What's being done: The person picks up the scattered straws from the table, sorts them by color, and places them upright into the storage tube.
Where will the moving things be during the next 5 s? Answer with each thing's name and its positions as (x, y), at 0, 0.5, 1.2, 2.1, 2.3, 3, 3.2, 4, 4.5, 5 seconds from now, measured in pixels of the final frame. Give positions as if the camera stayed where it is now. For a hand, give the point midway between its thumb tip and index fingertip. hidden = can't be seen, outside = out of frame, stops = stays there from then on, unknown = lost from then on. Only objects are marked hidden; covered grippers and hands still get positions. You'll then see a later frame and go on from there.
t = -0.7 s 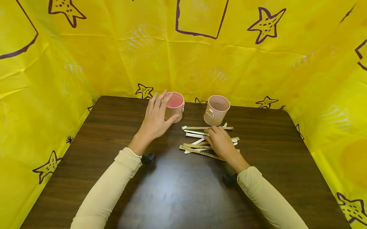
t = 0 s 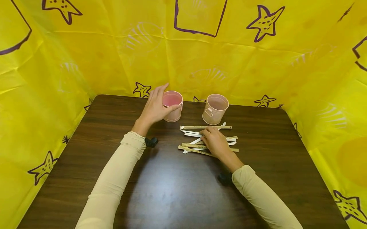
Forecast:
white paper-wrapped straw: (208, 135) (209, 137) (208, 132) (212, 90) (212, 83) (188, 90) (185, 93) (181, 101) stops
right hand: (199, 136) (199, 137) (200, 133) (207, 92) (206, 82) (184, 89) (181, 93) (186, 96) (193, 120) (196, 137)

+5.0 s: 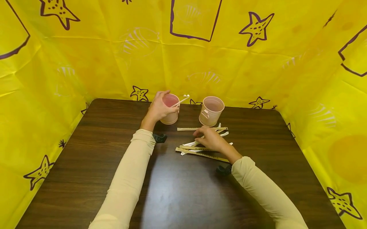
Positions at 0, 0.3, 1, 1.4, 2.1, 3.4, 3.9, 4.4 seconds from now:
white paper-wrapped straw with print: (205, 139) (205, 139) (206, 136) (204, 124) (197, 94) (179, 102) stops
right hand: (193, 139) (193, 142) (194, 138) (197, 120) (201, 92) (182, 103) (191, 116) (195, 138)

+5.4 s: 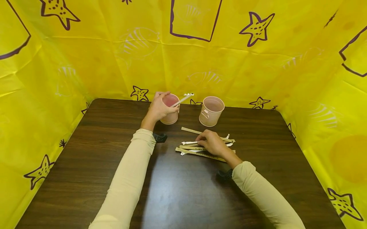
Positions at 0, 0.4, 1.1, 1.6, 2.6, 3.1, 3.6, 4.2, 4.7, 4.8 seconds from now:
white paper-wrapped straw: (205, 141) (203, 131) (205, 109) (199, 97) (178, 104) stops
right hand: (195, 142) (196, 130) (203, 102) (202, 93) (175, 100) (192, 109) (206, 135) (209, 147) stops

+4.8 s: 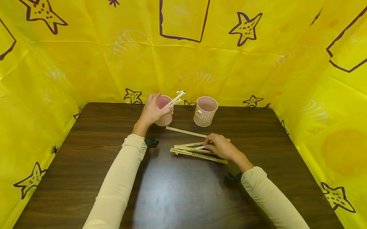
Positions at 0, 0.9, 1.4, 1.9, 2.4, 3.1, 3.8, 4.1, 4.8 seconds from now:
white paper-wrapped straw: (203, 147) (205, 120) (207, 106) (190, 103) (180, 102) (173, 102) stops
left hand: (164, 100) (164, 101) (164, 101) (164, 102) (163, 102) (163, 102) (163, 103) (164, 100) (201, 108)
right hand: (203, 147) (204, 127) (199, 106) (183, 103) (171, 103) (166, 105) (178, 137) (188, 152) (195, 147)

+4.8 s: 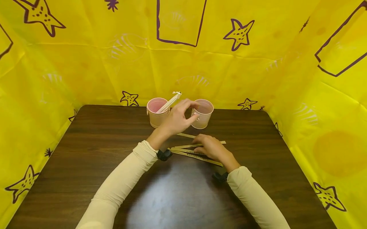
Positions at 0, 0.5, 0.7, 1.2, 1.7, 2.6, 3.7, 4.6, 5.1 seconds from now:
brown paper-wrapped straw: (200, 145) (200, 147) (201, 146) (201, 146) (202, 147) (208, 144) (233, 102) (214, 105) (214, 111)
left hand: (197, 110) (207, 104) (207, 102) (208, 104) (207, 106) stops
right hand: (191, 149) (190, 150) (190, 150) (189, 148) (189, 148) (199, 146) (231, 99) (214, 102) (221, 107)

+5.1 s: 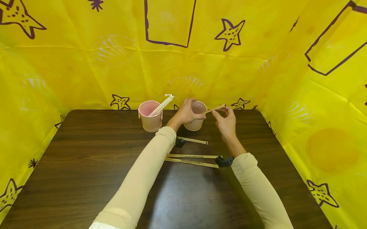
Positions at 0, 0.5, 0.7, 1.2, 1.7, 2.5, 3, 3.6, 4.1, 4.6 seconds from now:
brown paper-wrapped straw: (194, 156) (194, 156) (194, 156) (195, 157) (200, 155) (214, 139) (230, 115) (215, 108) (212, 107) (207, 113)
right hand: (214, 108) (199, 140) (190, 152) (187, 159) (193, 158) (211, 141) (223, 114) (210, 107) (206, 106) (205, 109)

